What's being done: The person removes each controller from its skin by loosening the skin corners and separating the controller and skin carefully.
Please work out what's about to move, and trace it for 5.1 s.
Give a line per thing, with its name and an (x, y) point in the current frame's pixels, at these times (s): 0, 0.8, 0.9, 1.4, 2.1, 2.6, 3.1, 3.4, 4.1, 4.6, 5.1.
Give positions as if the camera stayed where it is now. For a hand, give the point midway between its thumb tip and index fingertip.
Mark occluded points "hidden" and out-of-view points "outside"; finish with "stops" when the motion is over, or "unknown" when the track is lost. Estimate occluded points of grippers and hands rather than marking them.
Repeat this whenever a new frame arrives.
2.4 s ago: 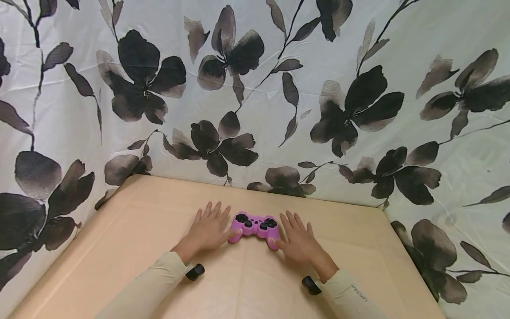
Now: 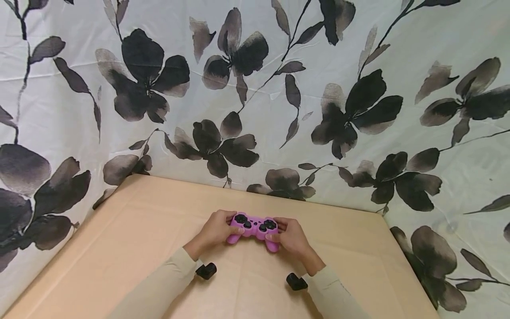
game controller in pink silicone skin: (255, 227) (256, 222) (256, 222) (257, 219) (259, 219) (259, 215) (257, 213) stops
left hand: (249, 222) (250, 218) (250, 218) (251, 215) (252, 215) (252, 211) (250, 210) stops
right hand: (275, 228) (279, 224) (278, 223) (280, 221) (282, 220) (282, 216) (280, 215) (280, 215) stops

